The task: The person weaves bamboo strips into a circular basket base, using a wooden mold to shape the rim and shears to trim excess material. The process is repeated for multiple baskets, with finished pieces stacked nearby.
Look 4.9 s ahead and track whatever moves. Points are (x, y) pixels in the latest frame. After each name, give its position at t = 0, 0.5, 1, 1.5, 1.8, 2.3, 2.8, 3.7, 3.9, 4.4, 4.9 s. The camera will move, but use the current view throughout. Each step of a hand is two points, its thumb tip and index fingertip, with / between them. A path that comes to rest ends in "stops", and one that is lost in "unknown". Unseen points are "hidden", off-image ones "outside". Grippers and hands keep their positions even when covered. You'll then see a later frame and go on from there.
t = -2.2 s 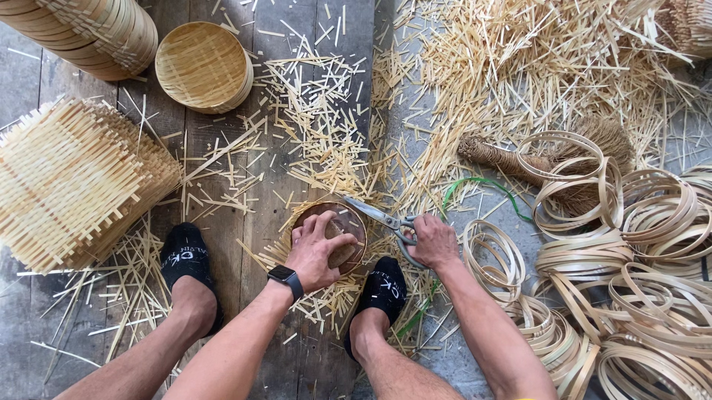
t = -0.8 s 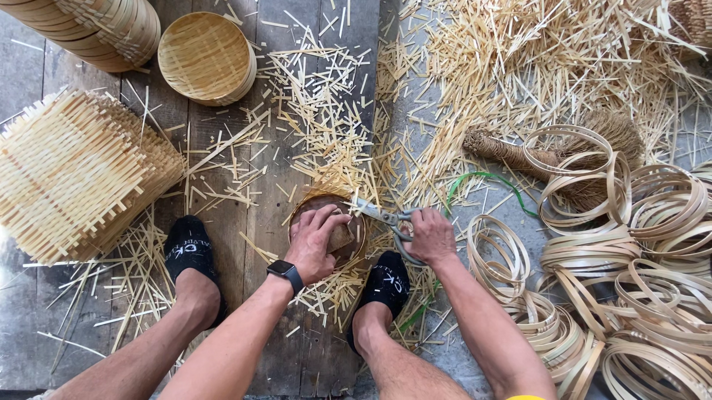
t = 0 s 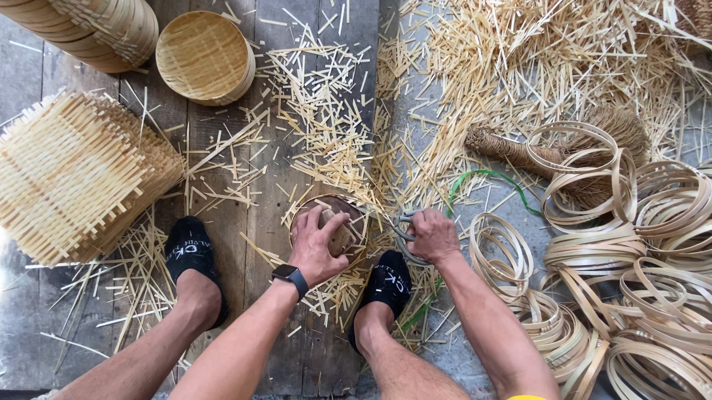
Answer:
metal shears: (400, 226) (404, 211) (433, 200) stops
round wooden mold with block handle: (333, 229) (338, 232) (338, 237) (342, 239) (337, 240) (336, 244) (338, 229) (355, 239) (357, 237) (359, 235) (374, 256)
round woven bamboo basket: (328, 229) (332, 232) (338, 233) (343, 235) (338, 239) (337, 244) (339, 229) (348, 224) (351, 221) (354, 217) (303, 226)
left hand: (341, 259)/(345, 216) (331, 272)/(354, 235) (331, 197)/(321, 198) (340, 200)/(331, 197) (300, 213)/(299, 218) (305, 238)/(298, 233) (316, 254)/(320, 248) (333, 236)/(336, 222) (337, 228)/(338, 215) (340, 216)/(341, 205) (271, 192)/(276, 217)
right hand: (409, 225)/(419, 223) (422, 223)/(431, 224) (372, 230)/(375, 224) (370, 225)/(373, 226) (368, 246)/(370, 241) (367, 246)/(367, 241) (361, 249)/(358, 250) (362, 237)/(365, 230) (366, 234)/(366, 229) (363, 233)/(367, 227) (400, 252)/(376, 240)

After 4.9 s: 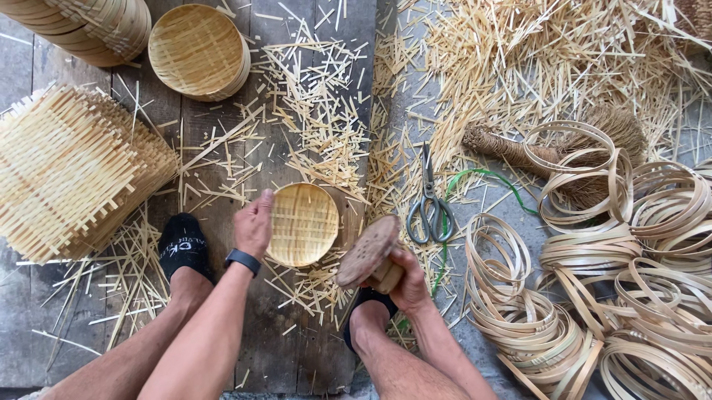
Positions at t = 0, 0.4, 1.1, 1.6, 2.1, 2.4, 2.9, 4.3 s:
round wooden mold with block handle: (370, 256) (368, 263) (380, 262) (378, 265) (332, 236) (331, 239) (326, 235) hidden
round woven bamboo basket: (300, 224) (293, 221) (190, 35) (202, 40) stops
woven bamboo mat: (61, 172) (61, 172) (61, 172) (61, 172) (61, 172) (52, 172) (43, 121) (325, 228)
left hand: (268, 190)/(274, 214) (333, 243)/(325, 221) (202, 84)/(214, 77) (235, 112)/(222, 87) (294, 223)/(292, 207) (134, 204)/(66, 152) (27, 175)/(24, 159) (311, 258)/(340, 229)
right hand: (396, 253)/(373, 239) (392, 263)/(378, 248) (408, 258)/(388, 252) (403, 263)/(393, 246) (355, 237)/(353, 232) (357, 243)/(353, 248) (383, 228)/(380, 226) (367, 238)/(371, 228)

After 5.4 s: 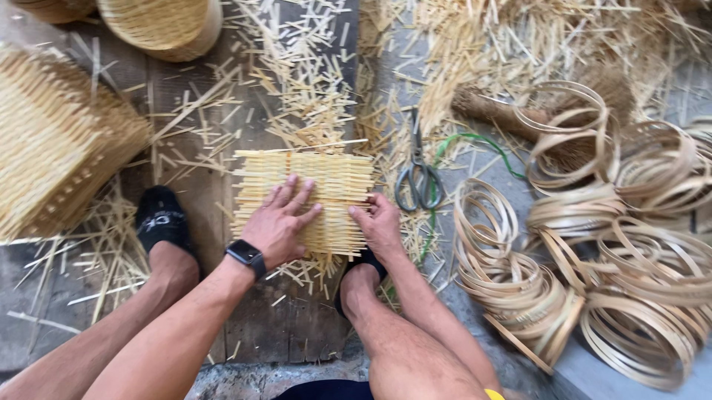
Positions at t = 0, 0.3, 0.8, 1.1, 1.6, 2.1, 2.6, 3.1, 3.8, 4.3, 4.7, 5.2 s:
woven bamboo mat: (305, 202) (306, 198) (311, 200) (315, 205) (324, 199) stops
thin bamboo ring: hidden hidden (517, 227) (511, 252) (439, 358) (363, 331) (332, 252) (325, 232) (322, 203) (320, 198) stops
left hand: (300, 254)/(322, 204) (312, 251)/(329, 203) (315, 245)/(329, 206) (330, 237)/(333, 199) (398, 260)/(398, 266) (286, 194)/(301, 260) (276, 186)/(279, 205) (276, 177)/(274, 188) (278, 194)/(280, 188) (280, 189)/(276, 185) stops
right hand: (350, 208)/(355, 198) (430, 205)/(437, 194) (503, 253)/(506, 249) (524, 251)/(540, 250) (427, 271)/(449, 261) (318, 266)/(343, 274) (407, 207)/(381, 219) (399, 184)/(392, 215) (363, 197)/(366, 189) stops

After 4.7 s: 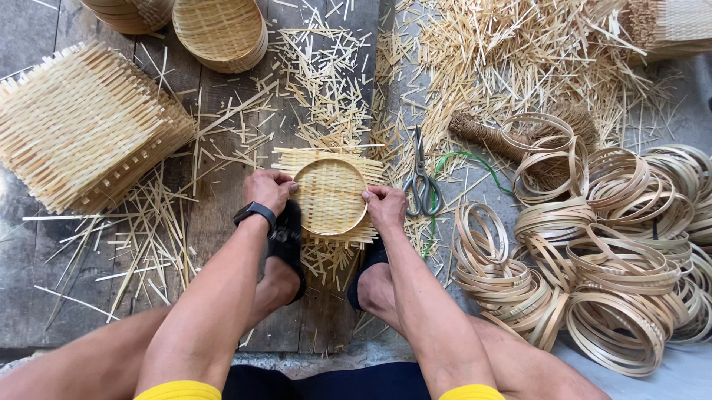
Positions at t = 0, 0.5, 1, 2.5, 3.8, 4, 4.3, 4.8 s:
metal shears: (421, 176) (421, 176) (421, 176) (421, 176) (412, 190) (413, 194) (367, 213) (380, 204)
left hand: (294, 187)/(290, 181) (292, 185)/(289, 181) (323, 161)/(323, 155) (328, 155)/(329, 158) (338, 206)/(336, 165) (338, 210)/(319, 163) (332, 212)/(309, 169) (341, 213)/(326, 168)
right hand: (365, 193)/(369, 190) (363, 194)/(367, 190) (301, 245)/(310, 175) (339, 148)/(335, 170) (401, 214)/(407, 211) (389, 214)/(391, 221) (359, 235)/(367, 239) (385, 220)/(403, 213)

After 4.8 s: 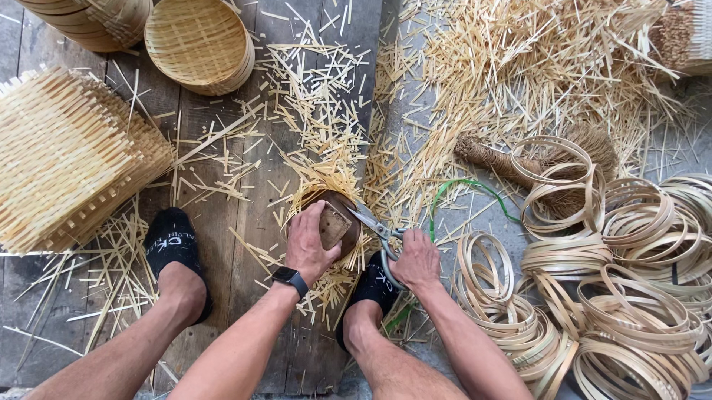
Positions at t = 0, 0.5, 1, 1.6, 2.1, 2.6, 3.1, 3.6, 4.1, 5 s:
metal shears: (384, 231) (387, 227) (386, 224) (376, 213) (378, 218) (380, 219) (380, 219) (378, 216) (380, 219) (375, 215)
left hand: (338, 247)/(321, 201) (328, 257)/(333, 209) (338, 253)/(315, 198) (326, 259)/(345, 212) (337, 252)/(325, 202) (333, 253)/(327, 204) (324, 259)/(337, 212) (321, 264)/(334, 214) (330, 262)/(333, 213) (304, 271)/(341, 243)
right hand: (387, 250)/(407, 244) (403, 233)/(410, 233) (397, 230)/(409, 226) (391, 226)/(402, 224) (394, 229)/(404, 223) (404, 224)/(408, 225) (400, 225)/(408, 225) (399, 220)/(403, 220) (397, 221)/(405, 224) (393, 219)/(402, 219)

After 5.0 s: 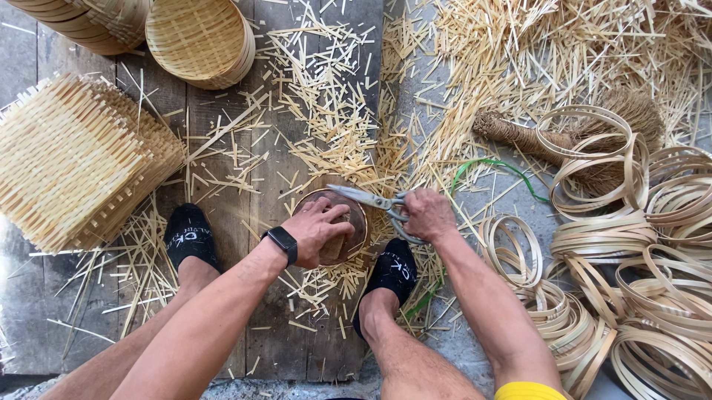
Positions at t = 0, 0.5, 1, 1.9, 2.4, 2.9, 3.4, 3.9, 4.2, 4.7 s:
metal shears: (386, 203) (446, 179) (444, 186) stops
round wooden mold with block handle: (334, 227) (343, 228) (342, 237) (338, 232) (339, 230) (335, 217) (351, 223) (353, 228) (377, 246) (368, 253)
woven bamboo mat: (330, 226) (341, 225) (341, 233) (338, 230) (339, 230) (334, 217) (337, 215) (338, 209) (302, 205) (291, 189)
thin bamboo ring: (330, 226) (341, 225) (341, 233) (338, 230) (339, 230) (334, 217) (337, 215) (338, 209) (302, 205) (291, 189)
left hand: (314, 262)/(351, 233) (346, 220)/(323, 190) (333, 196)/(326, 195) (302, 221)/(295, 215) (306, 229)/(304, 226) (316, 241)/(318, 235) (327, 231)/(322, 207) (318, 205)/(322, 200) (275, 175)/(269, 173) (315, 227)/(317, 208)
right hand: (407, 206)/(416, 206) (423, 215)/(441, 199) (370, 222)/(373, 222) (374, 227)/(378, 228) (374, 228)/(375, 229) (364, 235)/(365, 236) (347, 243)/(368, 209) (359, 230)/(353, 222) (397, 246)/(374, 234) (388, 253)/(371, 240)

